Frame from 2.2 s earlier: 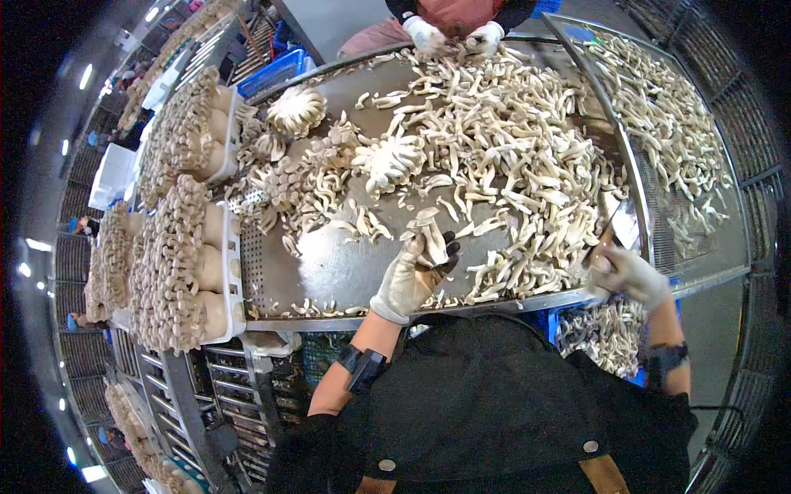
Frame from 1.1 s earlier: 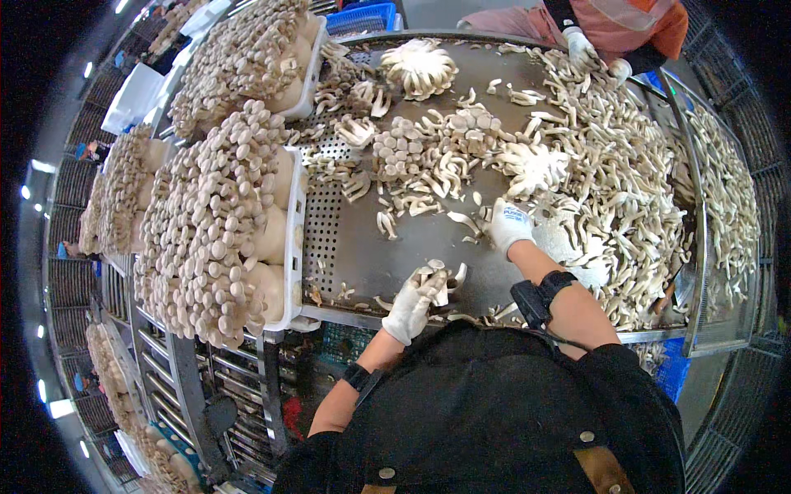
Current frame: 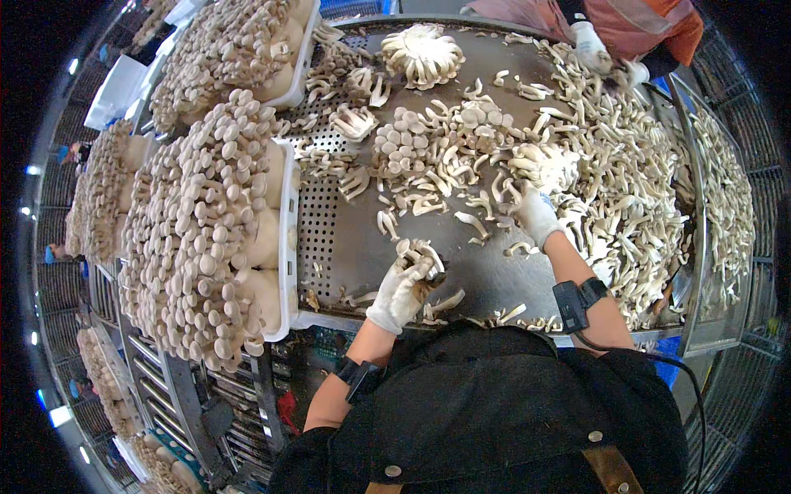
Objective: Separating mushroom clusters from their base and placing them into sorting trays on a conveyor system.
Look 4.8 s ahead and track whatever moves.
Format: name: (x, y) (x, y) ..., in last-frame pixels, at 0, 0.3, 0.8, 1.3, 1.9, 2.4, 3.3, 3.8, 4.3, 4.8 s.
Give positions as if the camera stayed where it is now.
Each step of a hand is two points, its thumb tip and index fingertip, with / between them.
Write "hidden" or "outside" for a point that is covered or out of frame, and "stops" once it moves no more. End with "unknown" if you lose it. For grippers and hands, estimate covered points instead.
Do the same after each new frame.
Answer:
small bunch of mushrooms: (420, 259) (419, 265) (454, 261) (543, 286) hidden hidden hidden hidden hidden hidden
large mushroom cluster: (545, 169) (545, 169) (545, 169) (545, 169) (545, 169) (533, 209) (456, 257) (464, 262) (445, 227) (467, 226)
left hand: (426, 262)/(421, 250) (425, 272)/(421, 256) (465, 276)/(461, 249) (549, 306)/(552, 282) (581, 260)/(594, 208) (538, 244)/(516, 184) (466, 296)/(444, 261) (457, 287)/(438, 214) (421, 219)/(457, 202) (476, 261)/(474, 212)
right hand: (507, 206)/(518, 190) (492, 202)/(493, 187) (485, 265)/(481, 247) (609, 352)/(619, 325) (615, 250)/(625, 223) (581, 233)/(566, 216) (474, 283)/(451, 247) (479, 285)/(482, 230) (499, 259)/(508, 238) (493, 269)/(498, 247)

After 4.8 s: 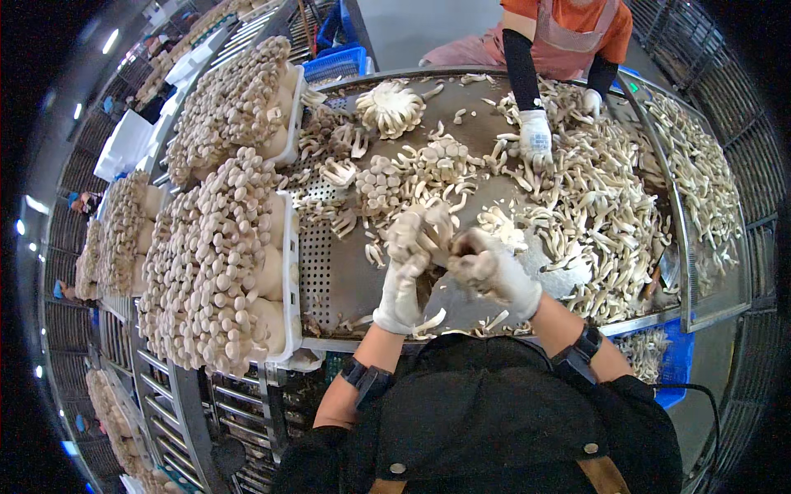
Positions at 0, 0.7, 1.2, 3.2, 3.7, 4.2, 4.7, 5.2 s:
large mushroom cluster: (420, 235) (439, 234) (479, 236) (524, 272) (520, 282) hidden hidden hidden
half mushroom cluster: (499, 228) (499, 228) (499, 228) (499, 228) (499, 228) (496, 233) (488, 237) (471, 217)
left hand: (430, 260)/(427, 225) (431, 245)/(446, 223) (496, 250)/(489, 219) (528, 288)/(534, 256) (529, 306)/(534, 297) (515, 312)/(513, 284) (474, 253)/(500, 250) (461, 233)/(469, 214)
right hand: (449, 266)/(452, 250) (488, 268)/(485, 245) (524, 250)/(528, 224) (524, 273)/(523, 238) (526, 294)/(521, 240) (511, 269)/(510, 226) (498, 279)/(503, 241) (518, 251)/(519, 233)

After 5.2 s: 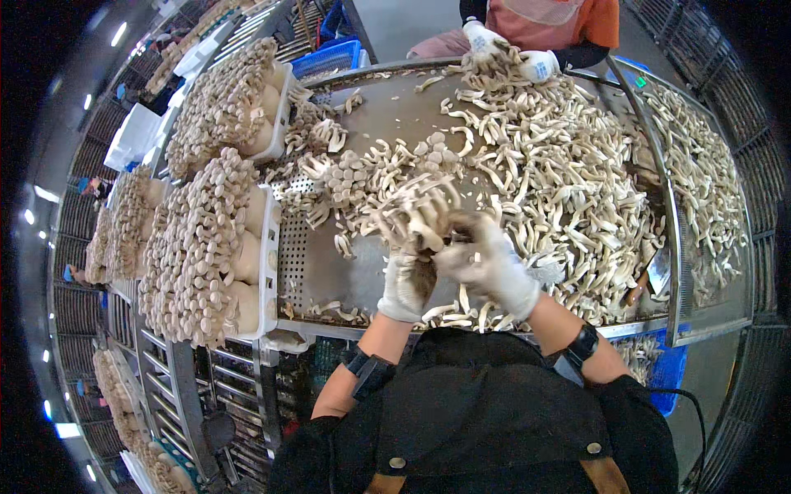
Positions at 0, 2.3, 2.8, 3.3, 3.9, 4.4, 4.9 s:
left hand: (401, 229)/(414, 210) (445, 244)/(423, 210) (417, 222)/(414, 197) (423, 228)/(394, 193) (428, 233)/(405, 192) (445, 256)/(411, 197) (440, 244)/(409, 211)
right hand: (451, 249)/(455, 229) (449, 228)/(466, 200) (453, 261)/(457, 220) (459, 216)/(459, 180) (446, 223)/(448, 205) (459, 220)/(453, 198) (467, 222)/(465, 195)

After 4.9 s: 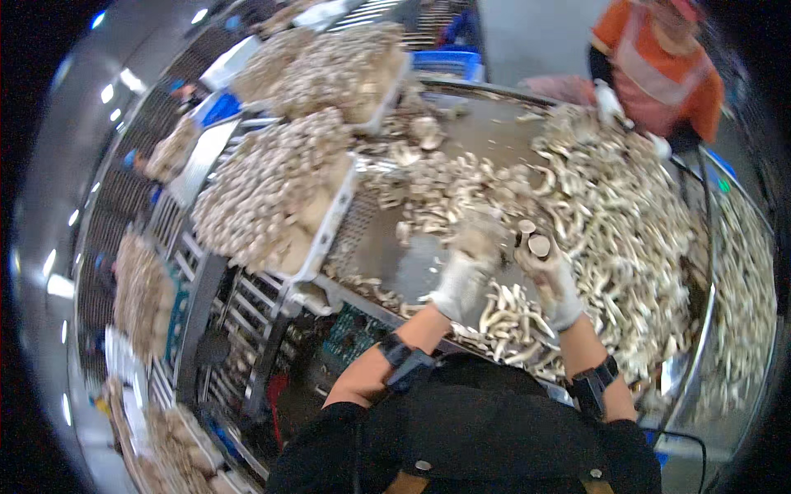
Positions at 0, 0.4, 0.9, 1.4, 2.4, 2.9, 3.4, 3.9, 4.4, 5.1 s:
white tray of mushroom bottles: (278, 195) (278, 195) (278, 200) (327, 201) (485, 189) stops
teal tray of mushroom bottles: (148, 296) (148, 296) (148, 296) (148, 296) (199, 142) (197, 135) (181, 145) (219, 182) (237, 209) (245, 213)
left hand: (493, 263)/(478, 224) (452, 278)/(445, 255) (281, 279)/(273, 273) (341, 289)/(331, 275) (248, 150)/(246, 152) (240, 166)/(241, 166) (219, 204)/(221, 200) (294, 248)/(292, 249) (325, 253)/(327, 250) (281, 259)/(285, 259)
right hand: (523, 253)/(531, 229) (527, 239)/(534, 219) (361, 212)/(352, 218) (446, 262)/(446, 259) (367, 279)/(372, 264) (331, 248)/(342, 231) (330, 247)/(339, 229) (350, 295)/(359, 280) (405, 299)/(410, 283) (369, 214)/(381, 204)

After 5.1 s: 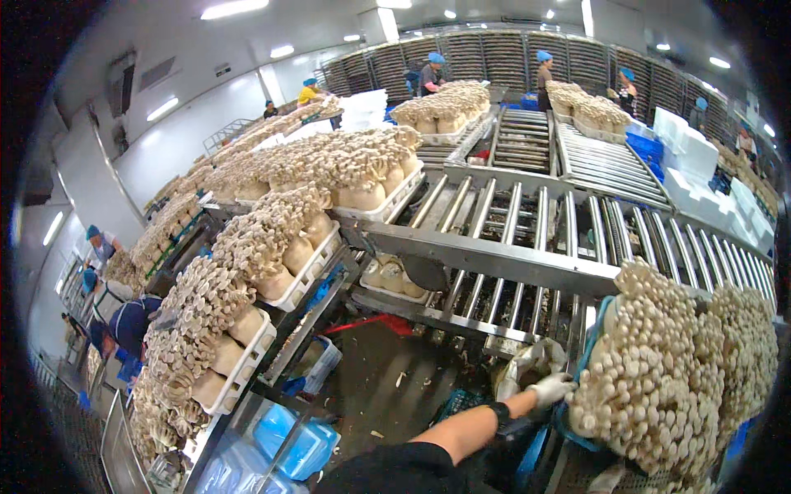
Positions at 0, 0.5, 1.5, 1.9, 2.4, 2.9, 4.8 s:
left hand: (575, 386)/(572, 382) (574, 401)/(570, 400) (445, 459)/(453, 448) outside outside outside unknown
right hand: (619, 465)/(626, 466) (623, 458)/(637, 456) outside outside outside outside unknown

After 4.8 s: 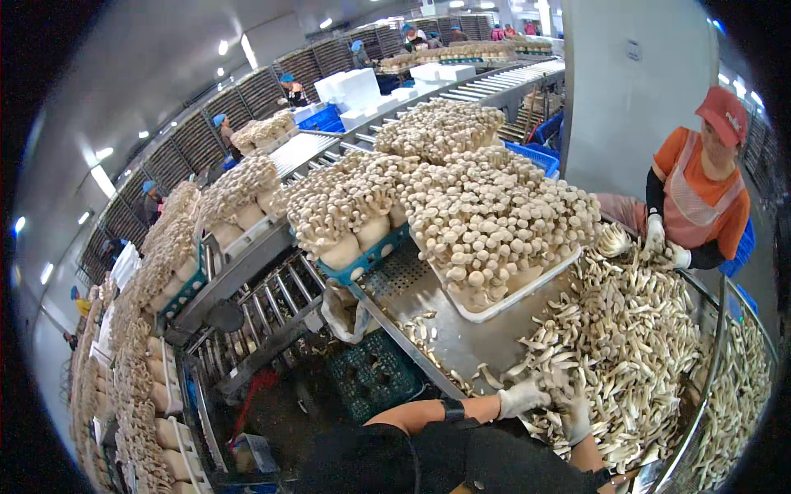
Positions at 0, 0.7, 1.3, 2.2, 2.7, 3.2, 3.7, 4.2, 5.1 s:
long-stemmed mushroom clump: hidden hidden hidden hidden (599, 326) (572, 381) (569, 355) (563, 344) (557, 353)
left hand: (550, 397)/(559, 376) (550, 395)/(556, 386) (553, 396)/(568, 384) (551, 400)/(553, 387) (538, 400)/(538, 384) (565, 391)/(569, 370) (566, 373)/(572, 356) (549, 338)/(561, 331) (560, 375)/(551, 343)
right hand: (558, 397)/(565, 378) (567, 393)/(575, 374) (570, 392)/(572, 373) (553, 399)/(556, 377) (604, 334)/(621, 324) (593, 402)/(611, 383) (570, 374)/(589, 359) (572, 372)/(585, 362) (570, 378)/(582, 359)

